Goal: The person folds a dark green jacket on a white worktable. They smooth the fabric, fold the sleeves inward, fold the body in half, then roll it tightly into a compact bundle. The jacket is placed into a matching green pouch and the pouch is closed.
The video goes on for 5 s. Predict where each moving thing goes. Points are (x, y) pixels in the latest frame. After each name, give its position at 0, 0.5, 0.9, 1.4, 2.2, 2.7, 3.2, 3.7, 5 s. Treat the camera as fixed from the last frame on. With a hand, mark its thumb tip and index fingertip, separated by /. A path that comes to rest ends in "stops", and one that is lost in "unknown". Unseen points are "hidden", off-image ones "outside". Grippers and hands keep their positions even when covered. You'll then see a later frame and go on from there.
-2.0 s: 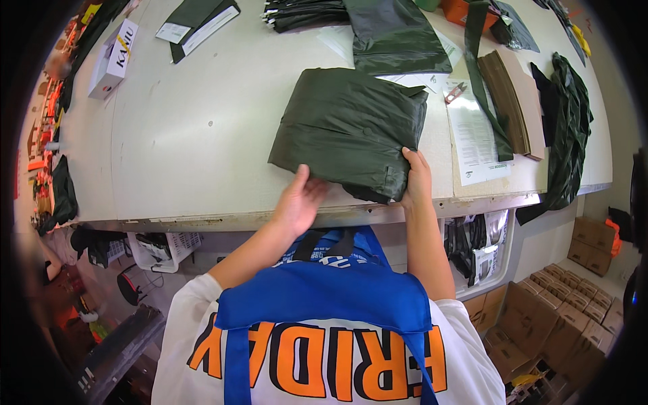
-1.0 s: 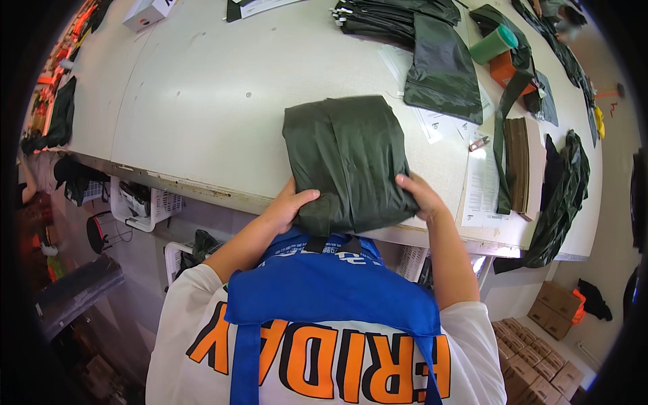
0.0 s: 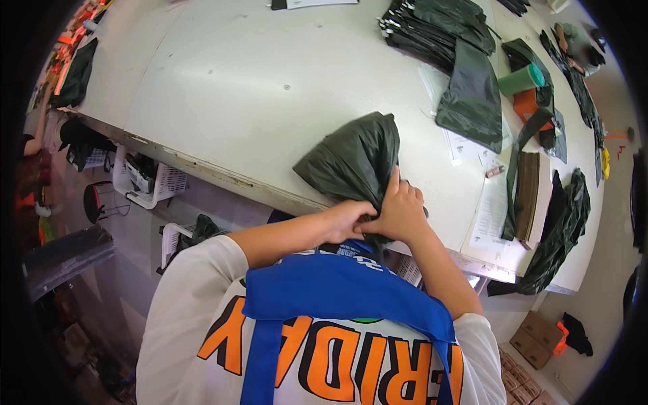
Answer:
folded dark green jacket: (358, 172) (329, 177) (347, 172) (346, 167) (343, 195) (368, 187) (364, 185) (293, 187) (348, 179)
dark green pouch with label: outside outside outside (294, 17) (278, 75) (275, 94) (256, 112) (240, 101) (349, 83)
dark green pouch with label: (312, 3) (312, 3) outside (345, 46) (298, 55) stops
left hand: (373, 213)/(377, 217) (327, 153)/(338, 127) (311, 29)/outside (325, 96)/(325, 76) (281, 111)/(266, 82) (251, 137)/(232, 108) (246, 154)/(239, 127) (249, 134)/(264, 118) (302, 159)/(302, 120)
right hand: (361, 228)/(399, 168) (376, 215)/(372, 162) (375, 204)/(388, 172) (375, 196)/(389, 165) (367, 233)/(379, 199) (377, 228)/(392, 201) (375, 219)/(387, 196) (327, 206)/(336, 176) (370, 144)/(372, 132)

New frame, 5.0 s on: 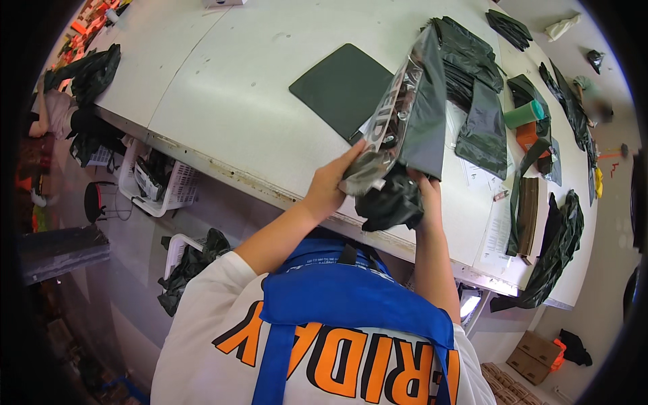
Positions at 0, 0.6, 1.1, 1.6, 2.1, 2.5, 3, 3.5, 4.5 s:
folded dark green jacket: (392, 197) (361, 200) (365, 203) (360, 212) (361, 220) (367, 225) (392, 169) (389, 173) (384, 186)
dark green pouch with label: (410, 116) (374, 148) (369, 147) (369, 158) (373, 167) (370, 165) (409, 149) (401, 206) (402, 200)
left hand: (356, 177)/(364, 142) (340, 179)/(355, 181) (356, 197)/(354, 170) (348, 213)/(348, 182) (342, 222)/(334, 175) (341, 216)/(340, 179) (352, 132)/(353, 125) (380, 184)/(365, 163) (361, 193)/(357, 193)
right hand: (415, 168)/(412, 158) (394, 182)/(397, 173) (377, 174)/(375, 158) (348, 169)/(352, 150) (366, 177)/(375, 159) (405, 198)/(412, 194) (419, 200)/(415, 199) (408, 155)/(416, 145) (410, 158)/(411, 152)

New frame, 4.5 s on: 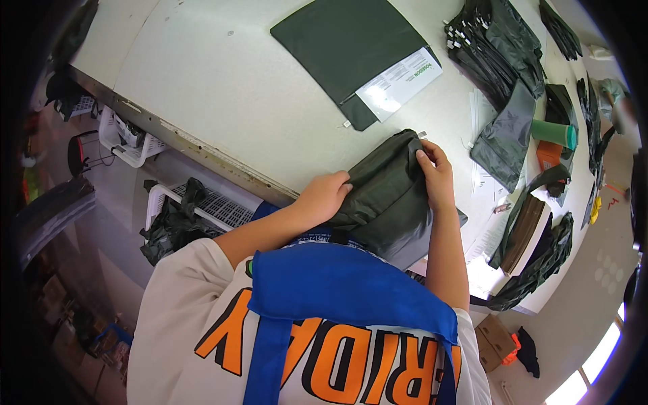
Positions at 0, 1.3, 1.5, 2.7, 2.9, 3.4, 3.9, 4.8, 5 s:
folded dark green jacket: (380, 180) (393, 194) (394, 194) (394, 195) (395, 194) (379, 191) (376, 195) (371, 185) (369, 184)
dark green pouch with label: (397, 202) (409, 218) (409, 217) (410, 219) (409, 218) (395, 215) (400, 207) (397, 199) (405, 193)
left hand: (350, 186)/(346, 183) (385, 179)/(398, 166) (386, 184)/(404, 167) (383, 169)/(384, 168) (385, 167)/(387, 161) (385, 147)/(388, 139) (385, 152)/(385, 146) (340, 169)/(341, 165) (343, 171)/(346, 171)
right hand: (419, 153)/(420, 143) (428, 169)/(427, 147) (428, 172)/(420, 148) (427, 180)/(426, 164) (423, 178)/(427, 163) (408, 184)/(420, 169) (407, 167)/(416, 154) (409, 180)/(420, 164) (350, 228)/(361, 199)

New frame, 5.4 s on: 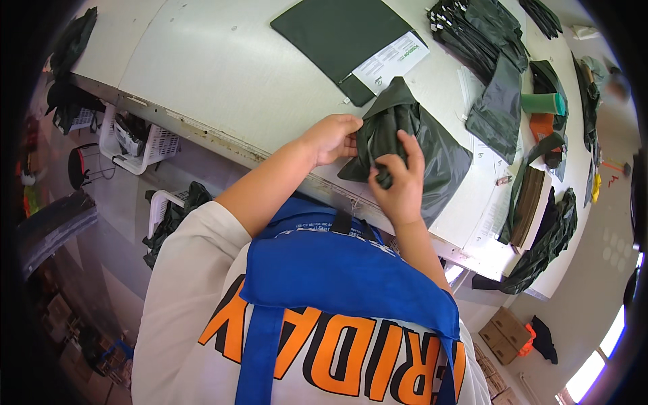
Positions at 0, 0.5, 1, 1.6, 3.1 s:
left hand: (362, 122)/(366, 128) (370, 138)/(361, 136) (370, 150)/(370, 151) (364, 151)/(363, 153) (380, 119)/(375, 114)
right hand: (376, 173)/(381, 162) (380, 168)/(384, 159) (381, 168)/(384, 159) (385, 177)/(373, 143) (379, 154)/(400, 118)

